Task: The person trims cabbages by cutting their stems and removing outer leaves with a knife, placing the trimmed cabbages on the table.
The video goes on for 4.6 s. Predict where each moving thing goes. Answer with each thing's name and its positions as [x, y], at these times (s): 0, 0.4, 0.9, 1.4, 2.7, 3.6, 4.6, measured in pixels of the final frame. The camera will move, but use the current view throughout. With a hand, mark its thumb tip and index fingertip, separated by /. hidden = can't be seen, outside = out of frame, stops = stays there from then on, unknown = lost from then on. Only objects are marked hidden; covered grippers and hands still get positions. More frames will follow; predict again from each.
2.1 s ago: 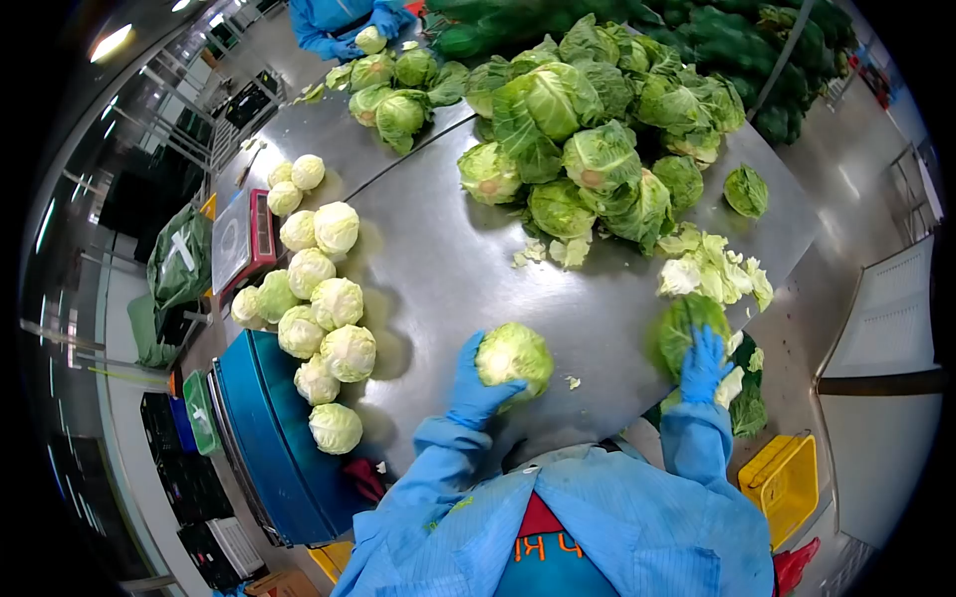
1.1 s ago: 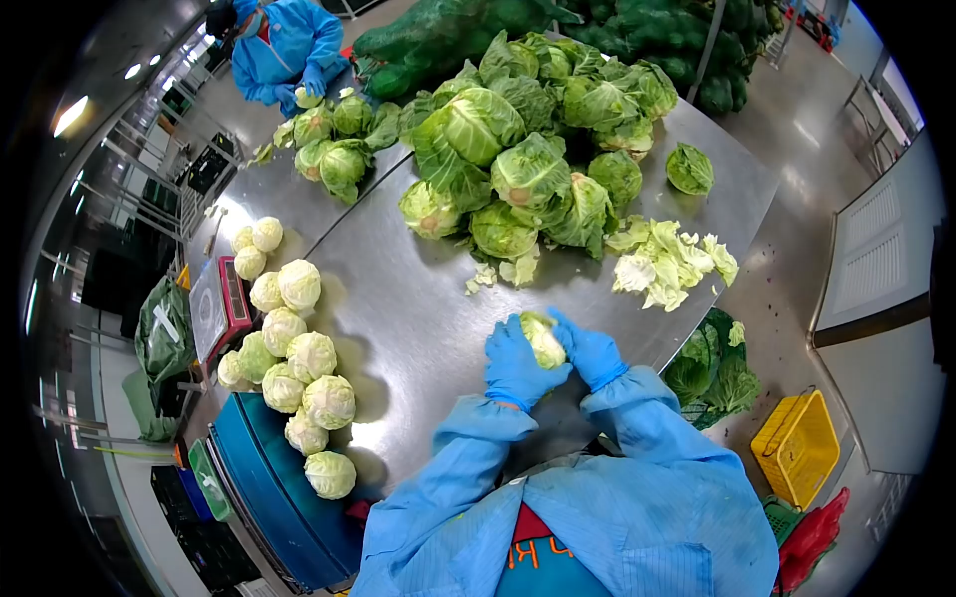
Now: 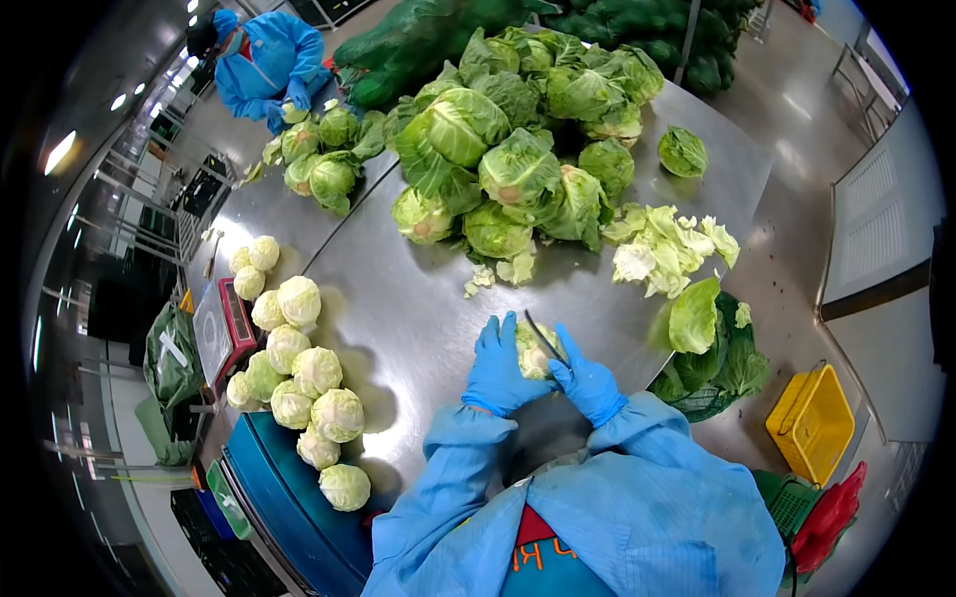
pale green cabbage head: [533, 351] [535, 340] [485, 366] [524, 354] [523, 346] [528, 351] [498, 383]
small knife with wooden handle: [545, 340] [538, 321] [549, 330] [560, 338] [534, 346] hidden hidden
large green cabbage leaf: hidden hidden [606, 359] [679, 373] hidden hidden hidden
light green cabbage leaf: hidden hidden hidden hidden hidden [525, 310] [633, 303]
left hand: [551, 379]/[511, 315] [560, 365]/[507, 313] [491, 372]/[436, 354] [543, 385]/[497, 326] [553, 370]/[491, 330] [557, 377]/[494, 331] [515, 399]/[464, 370]
right hand: [549, 366]/[561, 328] [550, 337]/[557, 313] [636, 334]/[642, 322] [563, 365]/[573, 328] [543, 357]/[546, 319] [544, 320]/[549, 308] [512, 364]/[524, 355]

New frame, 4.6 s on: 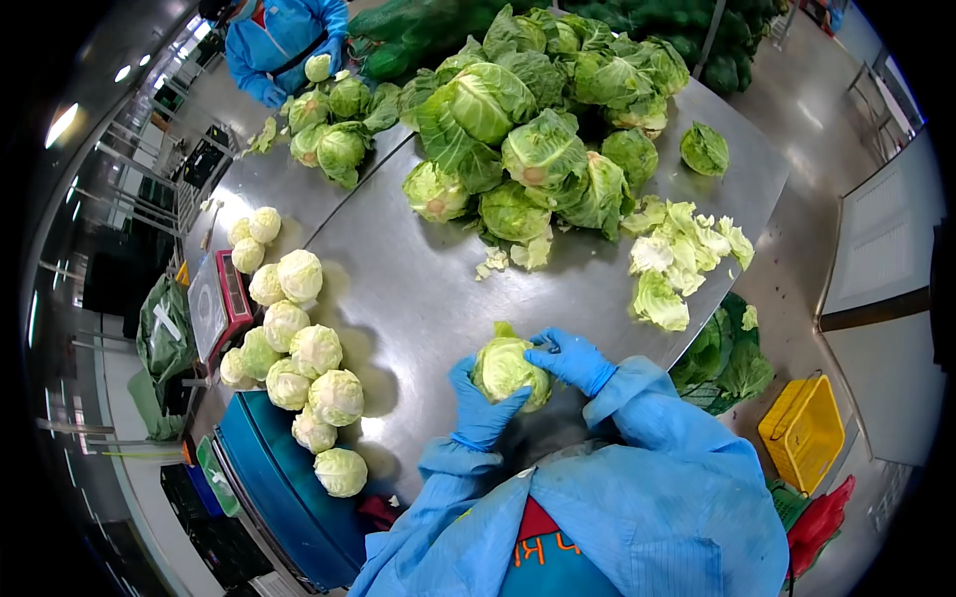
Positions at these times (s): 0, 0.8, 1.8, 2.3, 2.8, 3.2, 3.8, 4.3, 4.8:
pale green cabbage head: [511, 372] [502, 358] [528, 364] [547, 363] [548, 360] [564, 367] [508, 389] stops
small knife with wooden handle: hidden [530, 345] [566, 339] [562, 353] hidden hidden hidden [546, 370] [539, 348]
light green cabbage leaf: hidden hidden hidden hidden hidden [566, 321] [541, 332] [656, 303] [656, 303]
left hand: [529, 390]/[475, 356] [515, 366]/[474, 348] [548, 388]/[493, 350] [573, 396]/[512, 340] [582, 385]/[518, 334] [594, 394]/[540, 341] [502, 385]/[499, 366] [500, 373]/[503, 357] [487, 379]/[494, 362]
right hand: [527, 353]/[538, 343] [524, 384]/[535, 350] [564, 354]/[561, 352] [575, 363]/[588, 370] [573, 348]/[568, 347] [585, 322]/[594, 317] [568, 332]/[575, 322] [543, 399]/[557, 365] [592, 337]/[599, 328]

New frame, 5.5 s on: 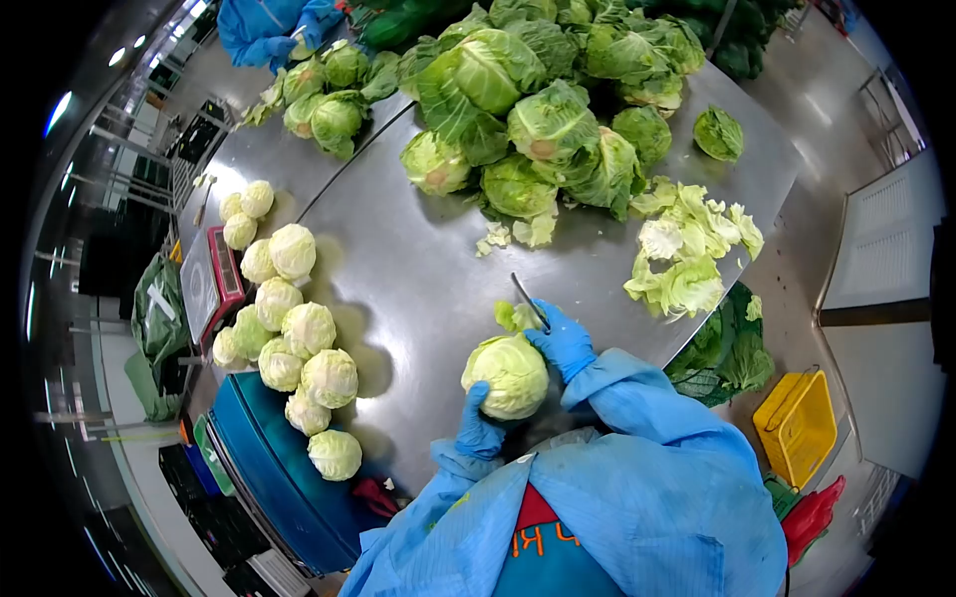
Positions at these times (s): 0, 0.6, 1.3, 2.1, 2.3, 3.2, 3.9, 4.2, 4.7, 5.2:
pale green cabbage head: [505, 376] [445, 384] [501, 363] [568, 333] [564, 333] [568, 330] [537, 370] [530, 377] [540, 364] [562, 357]
small knife with wooden handle: [533, 306] [532, 382] [705, 340] [578, 330] [573, 323] [586, 289] [563, 319] [554, 332] [719, 301] [579, 358]
light green cabbage leaf: [666, 287] [666, 287] [751, 303] hidden hidden hidden hidden hidden hidden hidden
pale cabbage leaf: hidden hidden hidden hidden hidden [579, 302] [710, 333] [710, 333] hidden hidden
light green cabbage leaf: hidden hidden hidden hidden hidden hidden hidden [528, 346] [692, 293] [698, 297]
left hand: [482, 384]/[503, 365] [434, 398]/[423, 365] [520, 381]/[459, 346] [585, 360]/[547, 294] [580, 358]/[543, 294] [582, 364]/[539, 297] [528, 407]/[505, 334] [534, 383]/[495, 357] [553, 383]/[499, 346] [584, 385]/[538, 327]
right hand: [527, 331]/[536, 301] [517, 361]/[510, 336] [724, 318]/[732, 305] [591, 342]/[600, 347] [584, 339]/[595, 345] [586, 303]/[588, 290] [573, 344]/[576, 317] [554, 353]/[557, 340] [704, 313]/[708, 315] [591, 372]/[603, 377]

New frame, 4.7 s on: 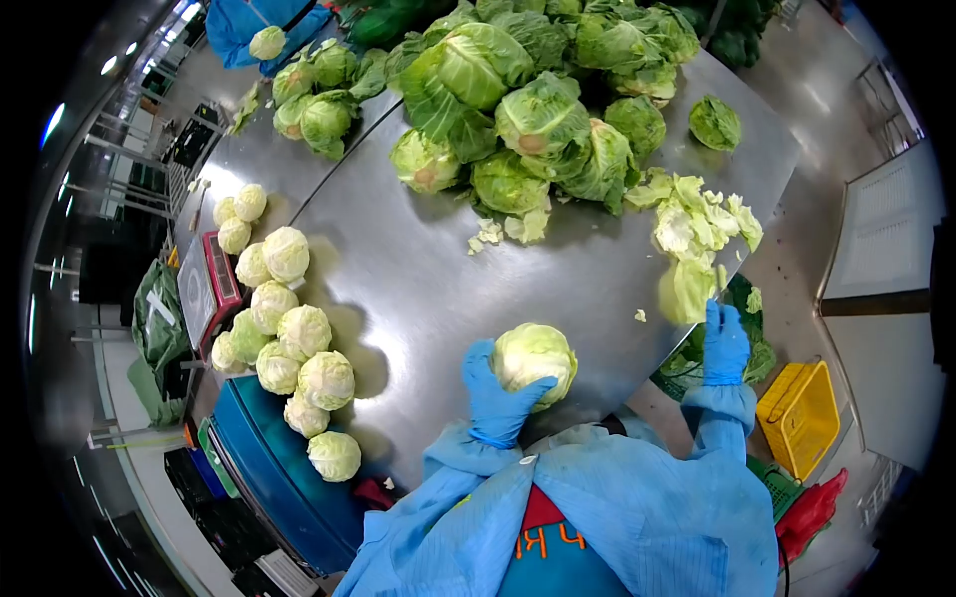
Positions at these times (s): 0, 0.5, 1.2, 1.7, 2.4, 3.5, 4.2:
pale green cabbage head: [533, 364] [555, 356] [557, 348] [539, 366] [539, 374] [541, 363] [552, 345]
small knife with wooden handle: [717, 296] [574, 357] [579, 322] hidden hidden [570, 353] [572, 355]
pale cabbage leaf: hidden hidden hidden [590, 328] [741, 237] stops
left hand: [547, 383]/[492, 346] [578, 385]/[531, 326] [581, 375]/[530, 320] [554, 402]/[521, 335] [539, 407]/[505, 342] [568, 392]/[507, 341] [579, 366]/[520, 313]
right hand: [702, 309]/[706, 310] [586, 371]/[598, 376] [581, 334]/[588, 321] [606, 315]/[612, 307] [545, 346]/[542, 329] [583, 372]/[590, 370] [583, 370]/[600, 365]

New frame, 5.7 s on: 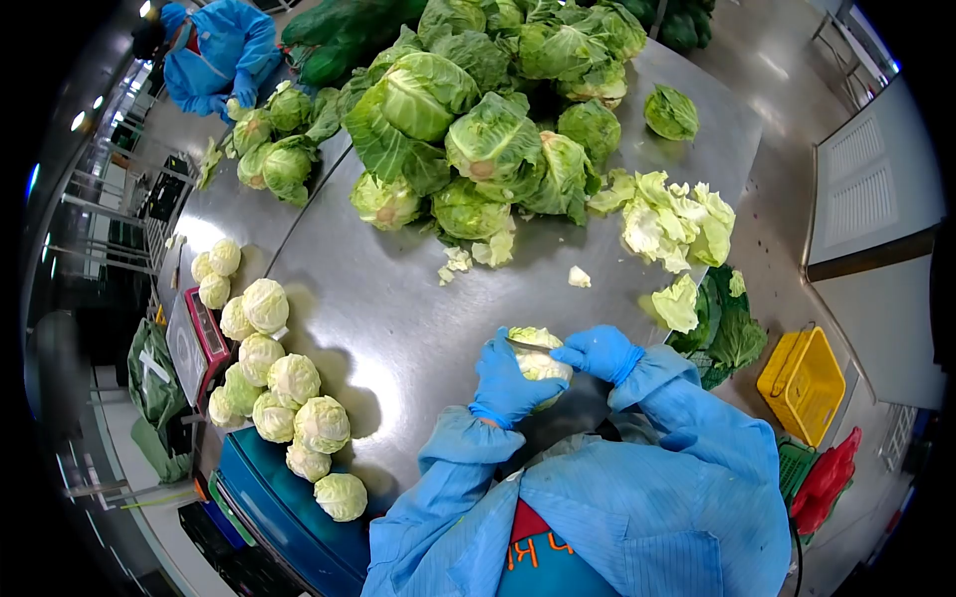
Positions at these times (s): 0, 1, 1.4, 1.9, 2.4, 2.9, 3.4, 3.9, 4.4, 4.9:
pale green cabbage head: [535, 361] [537, 361] [524, 375] [515, 393] [504, 412] [481, 391] [452, 408] [471, 393] [539, 367] [537, 359]
small knife with wooden handle: [539, 348] [550, 326] [563, 298] [599, 363] [529, 342] [563, 317] [594, 293] [557, 278] [554, 318] [550, 362]
pale cabbage leaf: hidden hidden [555, 332] [583, 335] [613, 338] hidden hidden hidden hidden hidden
round pale cabbage leaf: hidden hidden hidden hidden hidden hidden [559, 276] [587, 274] hidden hidden
left hand: [561, 382]/[505, 330] [563, 381]/[511, 325] [538, 411]/[499, 345] [529, 439]/[490, 366] [498, 416]/[498, 391] [464, 407]/[474, 375] [414, 410]/[454, 378] [467, 408]/[451, 364] [563, 391]/[504, 340] [565, 383]/[510, 331]
right hand: [553, 357]/[568, 360] [550, 343]/[556, 331] [570, 320]/[575, 315] [591, 339]/[594, 299] [517, 348]/[526, 368] [516, 379]/[517, 335] [590, 306]/[596, 290] [549, 257]/[548, 239] [667, 330]/[661, 321] [562, 376]/[575, 372]

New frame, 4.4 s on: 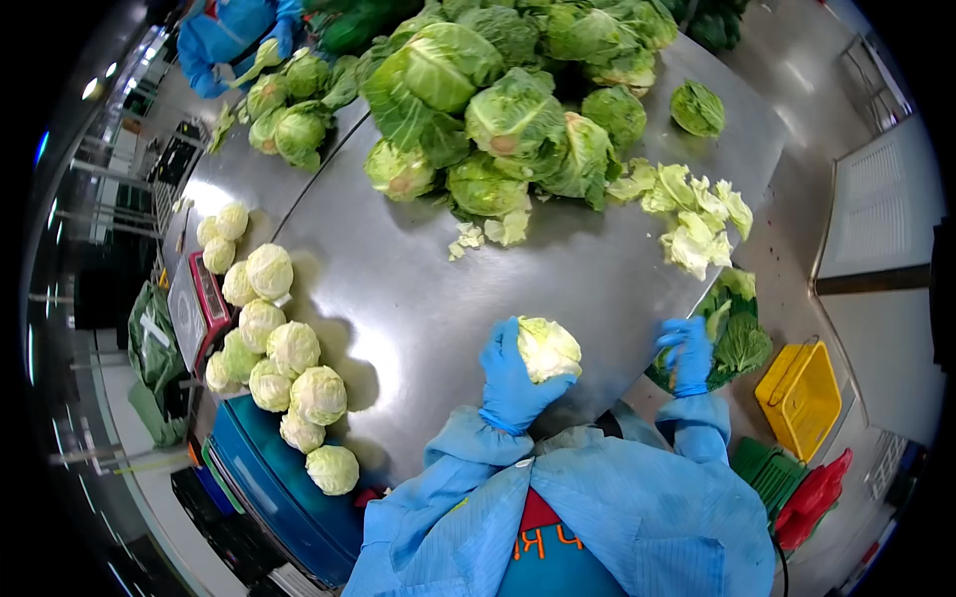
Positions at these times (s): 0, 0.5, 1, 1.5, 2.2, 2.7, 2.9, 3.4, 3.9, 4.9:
small knife with wooden handle: [564, 303] [557, 348] [549, 330] [564, 342] [564, 333] [555, 332] [556, 320] [558, 291] [691, 287] [562, 355]
whitish cabbage leaf: hidden hidden hidden hidden hidden hidden hidden [556, 307] [665, 317] [655, 314]
left hand: [568, 379]/[512, 322] [571, 371]/[519, 313] [574, 362]/[523, 308] [571, 366]/[518, 313] [569, 368]/[520, 310] [573, 364]/[521, 311] [577, 362]/[522, 311] [575, 369]/[539, 311] [556, 393]/[510, 340] [563, 379]/[517, 327]
right hand: [677, 327]/[671, 317] [569, 363]/[581, 361] [560, 342]/[581, 350] [575, 359]/[591, 351] [581, 342]/[593, 339] [564, 341]/[583, 344] [569, 324]/[580, 334] [566, 314]/[569, 300] [679, 307]/[685, 290] [565, 380]/[563, 355]

